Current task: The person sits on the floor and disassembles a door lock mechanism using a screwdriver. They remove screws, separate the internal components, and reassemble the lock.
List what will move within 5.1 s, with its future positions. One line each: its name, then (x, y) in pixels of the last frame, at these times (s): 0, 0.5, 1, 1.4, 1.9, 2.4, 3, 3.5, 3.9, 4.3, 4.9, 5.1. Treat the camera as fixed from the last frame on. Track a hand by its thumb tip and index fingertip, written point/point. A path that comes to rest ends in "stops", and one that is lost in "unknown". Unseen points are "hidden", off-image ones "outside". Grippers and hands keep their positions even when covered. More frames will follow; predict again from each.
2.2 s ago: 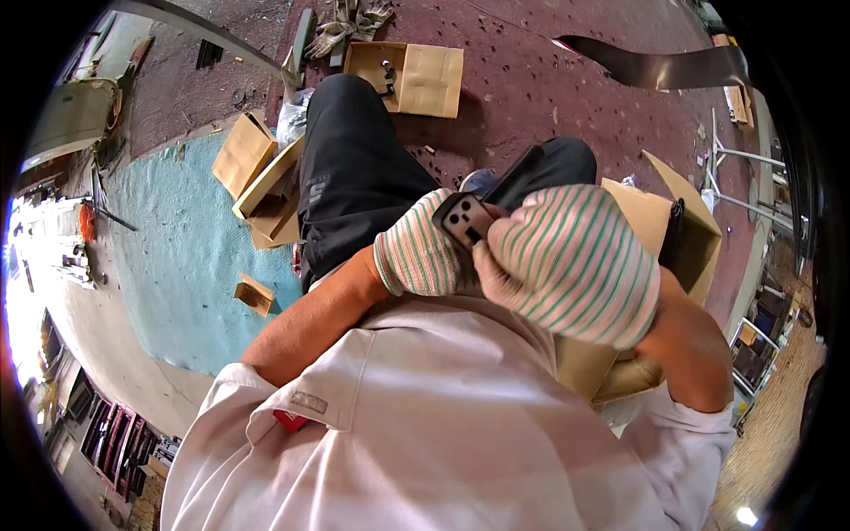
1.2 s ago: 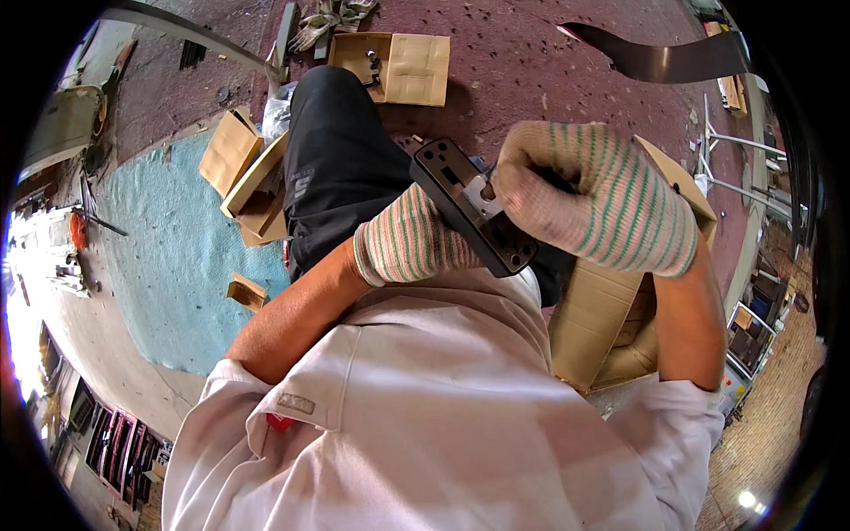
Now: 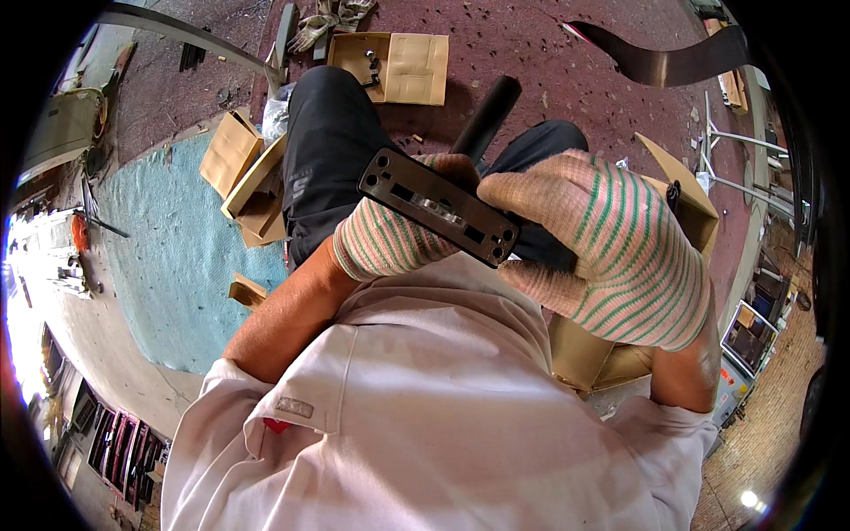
black lever handle with metal lock plate: (440, 206) (438, 211) (445, 202) (450, 203) (440, 190) (433, 185) (439, 189) (442, 198) (451, 198) (453, 201) (456, 195) (465, 207)
left hand: (462, 222)/(472, 194) (488, 234)/(488, 189) (472, 230)/(482, 195) (472, 237)/(479, 196) (476, 219)/(471, 190) (480, 207)/(482, 186) (466, 193)/(466, 184) (463, 201)/(468, 189) (469, 207)/(474, 196) (476, 223)/(478, 209) (476, 221)/(480, 208) (475, 235)/(480, 222)
right hand: (518, 265)/(496, 187) (520, 267)/(492, 194) (521, 264)/(502, 191) (515, 257)/(501, 194) (512, 226)/(505, 193) (500, 221)/(497, 194) (498, 219)/(502, 199) (496, 227)/(503, 207) (500, 230)/(508, 211) (501, 235)/(510, 215) (499, 231)/(519, 205) (475, 239)/(511, 212)

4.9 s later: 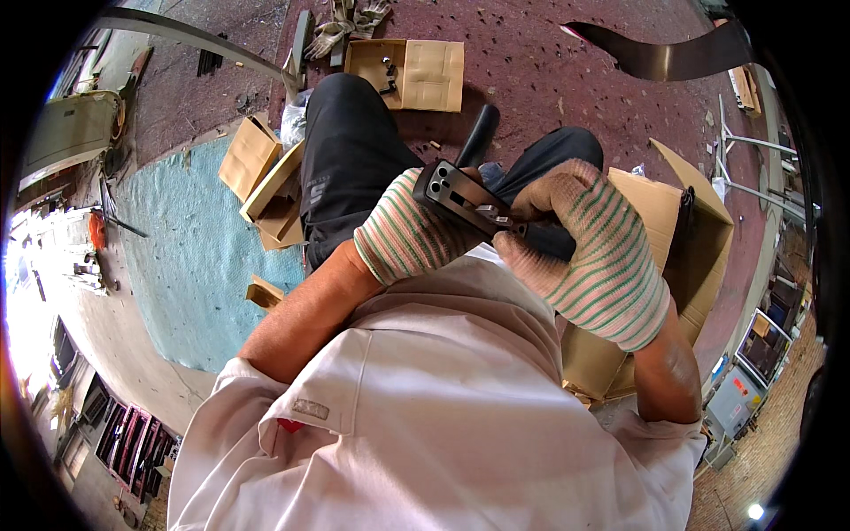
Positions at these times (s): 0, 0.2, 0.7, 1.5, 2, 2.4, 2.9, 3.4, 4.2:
black lever handle with metal lock plate: (470, 202) (478, 214) (474, 217) (476, 211) (467, 215) (477, 232) (473, 227) (488, 230) (461, 218)
left hand: (490, 228)/(494, 215) (489, 242)/(494, 229) (488, 243)/(493, 227) (480, 232)/(511, 230) (487, 256)/(506, 249) (488, 261)/(499, 243) (491, 262)/(495, 240) (497, 261)/(504, 244) (493, 261)/(507, 235)
right hand: (511, 238)/(531, 212) (487, 246)/(523, 219) (488, 245)/(510, 238) (487, 242)/(518, 240) (480, 237)/(517, 250) (494, 246)/(507, 248) (483, 233)/(515, 241) (491, 228)/(520, 234) (478, 213)/(517, 233)

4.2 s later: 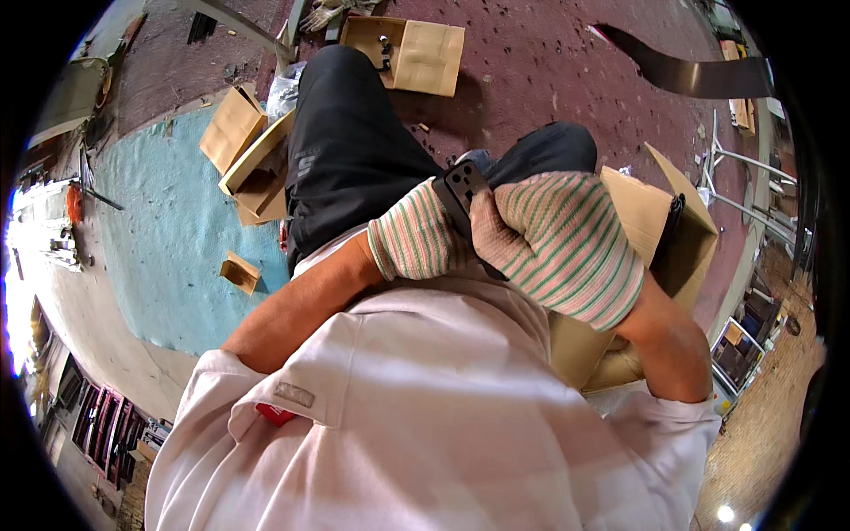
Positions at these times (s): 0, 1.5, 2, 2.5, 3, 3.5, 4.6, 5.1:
black lever handle with metal lock plate: (464, 202) (491, 210) (488, 216) (500, 212) (480, 206) (475, 205) (476, 188) (471, 186)
left hand: (489, 249)/(506, 225) (495, 245)/(509, 227) (480, 239)/(481, 234) (485, 237)/(478, 228) (473, 224)/(475, 218) (465, 224)/(472, 208) (463, 206)/(473, 198) (480, 215)/(461, 201)
right hand: (487, 198)/(523, 223) (501, 191)/(533, 215) (502, 217)/(518, 193) (507, 219)/(519, 178) (505, 214)/(512, 168) (503, 211)/(511, 167) (505, 206)/(515, 176) (497, 206)/(510, 175)

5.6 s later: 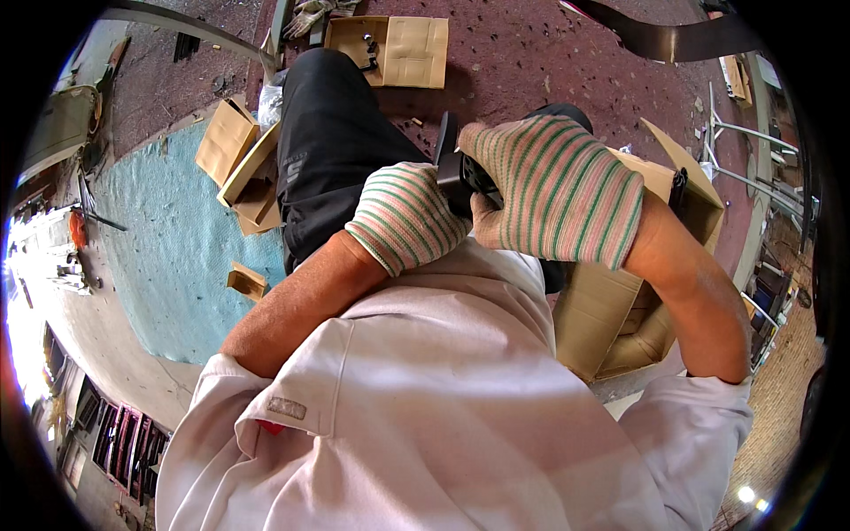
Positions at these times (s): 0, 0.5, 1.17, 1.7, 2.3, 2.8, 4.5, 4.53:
black lever handle with metal lock plate: (460, 179) (463, 183) (463, 177) (450, 171) (427, 170) (430, 167) (462, 202) (470, 209)
left hand: (467, 206)/(442, 199) (465, 212)/(437, 207) (467, 207)/(445, 200) (478, 206)/(488, 181) (465, 212)/(464, 149) (460, 213)/(469, 174) (483, 232)/(505, 223) (485, 235)/(506, 221)
right hand: (487, 195)/(492, 162) (488, 198)/(494, 164) (491, 193)/(492, 159) (502, 202)/(484, 144) (496, 243)/(475, 152) (477, 240)/(496, 156) (470, 217)/(507, 223) (474, 214)/(511, 221)

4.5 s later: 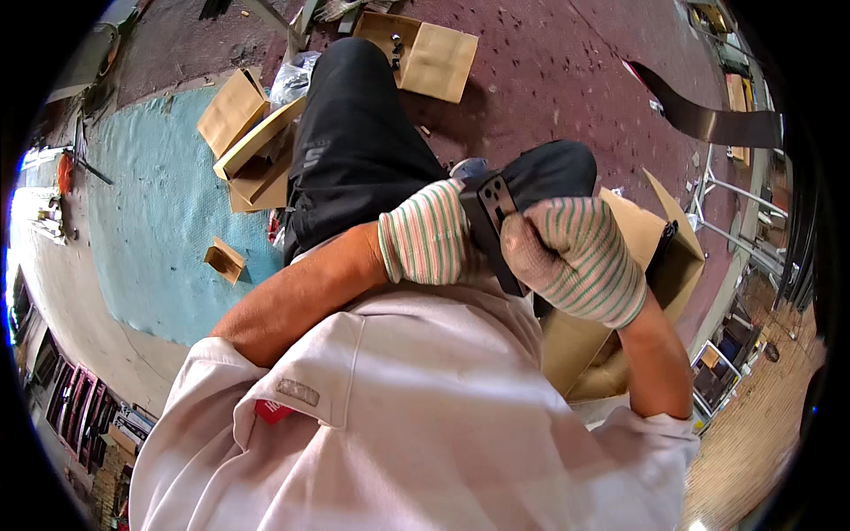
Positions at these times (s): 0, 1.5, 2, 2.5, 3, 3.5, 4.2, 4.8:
black lever handle with metal lock plate: (493, 228) (502, 234) (501, 231) (503, 216) (498, 204) (490, 209) (491, 187) (462, 173)
left hand: (498, 255)/(518, 244) (497, 273)/(526, 241) (498, 257)/(521, 229) (498, 254)/(506, 228) (502, 237)/(496, 207) (486, 243)/(506, 221) (521, 217)/(545, 202) (497, 202)/(519, 192)
right hand: (504, 235)/(533, 246) (514, 220)/(535, 240) (508, 212)/(517, 237) (516, 190)/(511, 212) (515, 176)/(508, 207) (520, 172)/(510, 194) (610, 194)/(598, 185) (566, 156)/(570, 156)

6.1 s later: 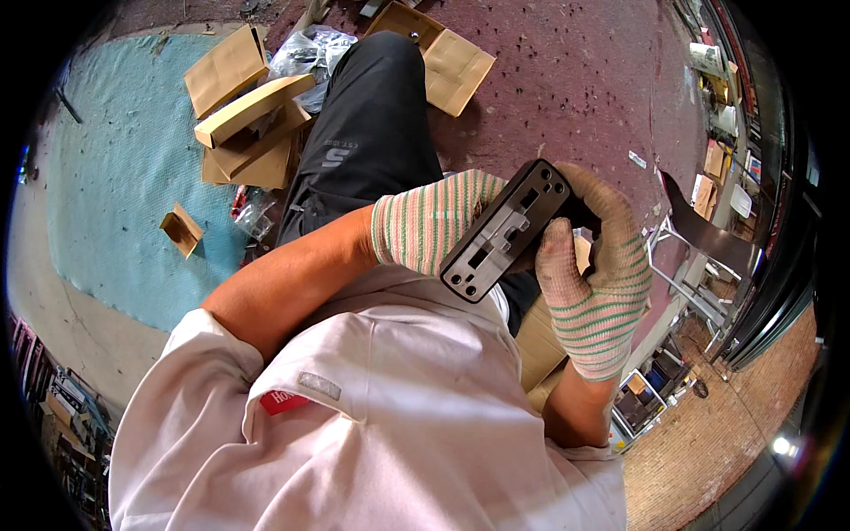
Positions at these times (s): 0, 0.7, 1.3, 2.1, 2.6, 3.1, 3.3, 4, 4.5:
black lever handle with metal lock plate: (507, 231) (511, 224) (503, 221) (461, 208) (455, 195) (448, 194) (462, 202) (408, 201) (406, 228)
left hand: (498, 268)/(525, 237) (511, 260)/(535, 235) (506, 263)/(532, 239) (495, 246)/(494, 243) (481, 232)/(484, 232) (476, 228)/(476, 212) (492, 234)/(490, 214) (437, 232)/(449, 209) (445, 288)/(445, 251)
right hand: (553, 222)/(567, 178) (551, 223)/(570, 172) (557, 234)/(581, 185) (701, 240)/(699, 229) (689, 224)/(673, 216) (686, 168)/(673, 165) (681, 153)/(668, 151) (703, 162)/(690, 154) (606, 195)/(574, 207)

